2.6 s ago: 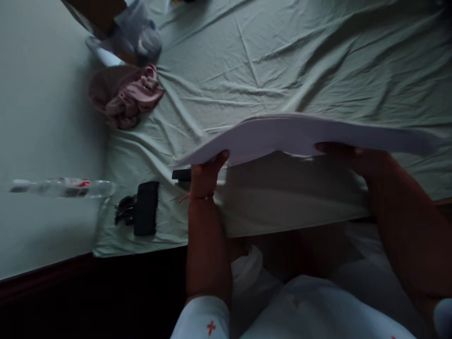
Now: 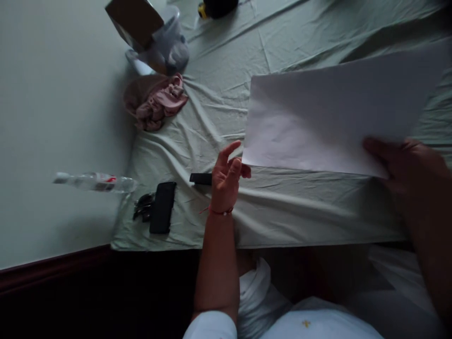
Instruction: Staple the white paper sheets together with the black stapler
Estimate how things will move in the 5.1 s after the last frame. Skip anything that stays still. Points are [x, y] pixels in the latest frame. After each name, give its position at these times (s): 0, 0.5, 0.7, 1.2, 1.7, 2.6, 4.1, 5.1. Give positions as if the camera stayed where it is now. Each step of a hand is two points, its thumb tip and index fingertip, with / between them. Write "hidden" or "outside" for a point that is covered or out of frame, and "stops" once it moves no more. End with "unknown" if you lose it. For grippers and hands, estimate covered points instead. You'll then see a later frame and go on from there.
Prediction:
stack of white paper sheets: [328, 118] [321, 126] [318, 131] [324, 121] [302, 133] [291, 141] [290, 145] [302, 140]
black stapler: [203, 179] [203, 179] [203, 179] [203, 179] [203, 179] [211, 179] [214, 183] [207, 177]
left hand: [240, 159]/[240, 144] [248, 160]/[245, 162] [250, 163]/[246, 163] [253, 170]/[245, 176] [222, 177]/[219, 184] [204, 174]/[205, 168] [212, 178]/[213, 172] [212, 174]/[200, 165]
right hand: [358, 141]/[366, 140] [354, 143]/[368, 150] [354, 147]/[364, 150] [359, 138]/[366, 144] [338, 148]/[343, 150] [317, 153]/[319, 162] [315, 155]/[316, 162] [333, 152]/[331, 155]

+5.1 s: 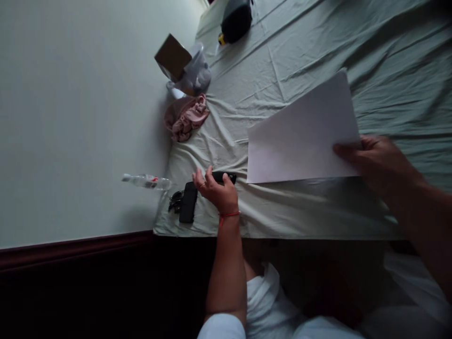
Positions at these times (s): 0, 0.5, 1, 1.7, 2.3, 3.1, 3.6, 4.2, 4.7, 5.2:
stack of white paper sheets: [302, 139] [309, 133] [312, 130] [328, 104] [330, 102] [322, 104] [325, 101] [322, 105] [324, 103] [325, 111]
left hand: [225, 173]/[215, 166] [257, 163]/[254, 164] [260, 159]/[253, 165] [262, 154]/[258, 163] [252, 155]/[249, 155] [250, 160]/[252, 163] [258, 166]/[256, 164] [260, 162]/[257, 161] [247, 156]/[253, 159] [259, 160]/[254, 159]
right hand: [333, 148]/[332, 151] [353, 137]/[353, 135] [361, 129]/[358, 133] [383, 120]/[388, 125] unknown

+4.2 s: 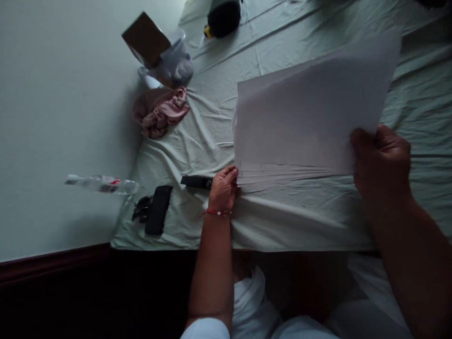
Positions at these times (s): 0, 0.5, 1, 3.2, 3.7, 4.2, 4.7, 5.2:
stack of white paper sheets: [305, 117] [307, 115] [308, 124] [296, 151] [279, 139] [284, 131] [276, 143] [276, 143]
left hand: [242, 168]/[239, 167] [228, 161]/[235, 165] [241, 167]/[236, 165] [233, 176]/[224, 173] [236, 172]/[231, 164] [229, 167]/[226, 161] [230, 166]/[229, 162] [231, 168]/[229, 165]
right hand: [351, 135]/[356, 140] [352, 135]/[353, 135] [347, 134]/[352, 144] [321, 156]/[315, 151] [316, 154]/[322, 159] [317, 158]/[323, 155] [321, 148]/[327, 155] [330, 137]/[343, 162]

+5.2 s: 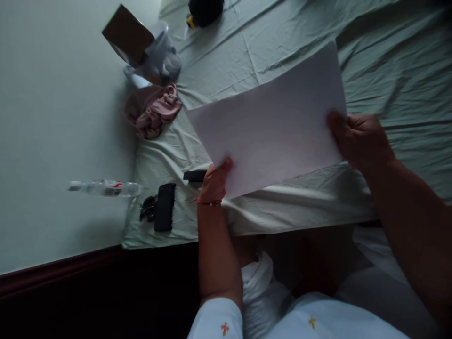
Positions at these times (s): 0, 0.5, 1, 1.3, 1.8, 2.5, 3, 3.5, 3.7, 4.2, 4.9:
stack of white paper sheets: [274, 127] [257, 134] [250, 131] [242, 133] [238, 132] [259, 139] [279, 136] [276, 117] [275, 123] [270, 132] [277, 116]
left hand: [232, 157]/[229, 155] [225, 154]/[219, 165] [215, 159]/[211, 161] [210, 162]/[208, 161] [208, 163]/[205, 161] [220, 167]/[220, 167] [224, 172]/[218, 173] [236, 167]/[233, 174] [232, 167]/[229, 173] [230, 173]/[226, 171] [185, 170]/[186, 171]
right hand: [327, 115]/[341, 138] [316, 135]/[321, 144] [317, 137]/[324, 146] [309, 140]/[324, 153] [330, 112]/[321, 138] [298, 155]/[302, 154] [302, 150]/[308, 143] [309, 146]/[318, 149] [312, 144]/[317, 144] [310, 150]/[312, 151] [308, 149]/[313, 152]

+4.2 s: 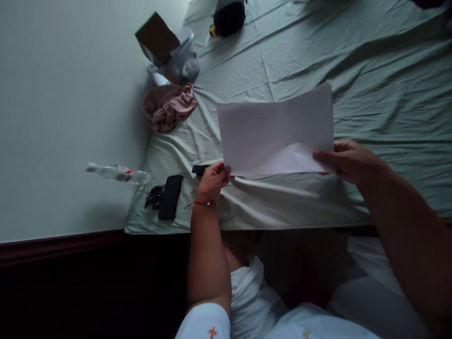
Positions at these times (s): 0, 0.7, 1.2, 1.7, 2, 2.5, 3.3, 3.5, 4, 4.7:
stack of white paper sheets: [278, 135] [285, 121] [268, 141] [263, 142] [262, 143] [264, 144] [293, 127] [291, 122] [304, 118] [321, 113]
left hand: [237, 169]/[233, 167] [195, 163]/[196, 164] [194, 165]/[196, 160] [205, 165]/[204, 160] [209, 165]/[204, 161] [215, 167]/[207, 162] [222, 158]/[226, 162] [243, 162]/[237, 164] [243, 151]/[241, 163] [254, 155]/[245, 160]
right hand: [313, 155]/[315, 156] [311, 154]/[316, 156] [297, 163]/[300, 165] [291, 164]/[293, 168] [290, 165]/[292, 169] [290, 166]/[291, 170] [327, 139]/[328, 133] [324, 137]/[325, 132] [339, 132]/[340, 139] [351, 133]/[353, 142]

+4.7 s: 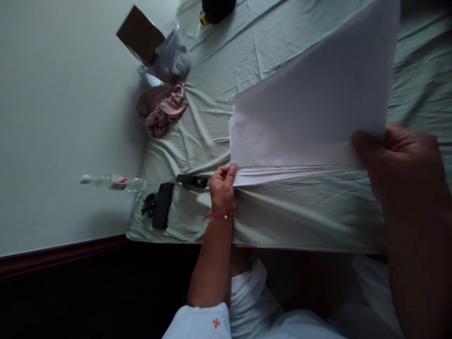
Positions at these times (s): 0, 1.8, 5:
stack of white paper sheets: [314, 113] [307, 124] [298, 151]
left hand: [238, 164]/[232, 169] [229, 164]/[227, 170] [236, 179]/[223, 175]
right hand: [353, 138]/[357, 149] [357, 130]/[349, 147] unknown

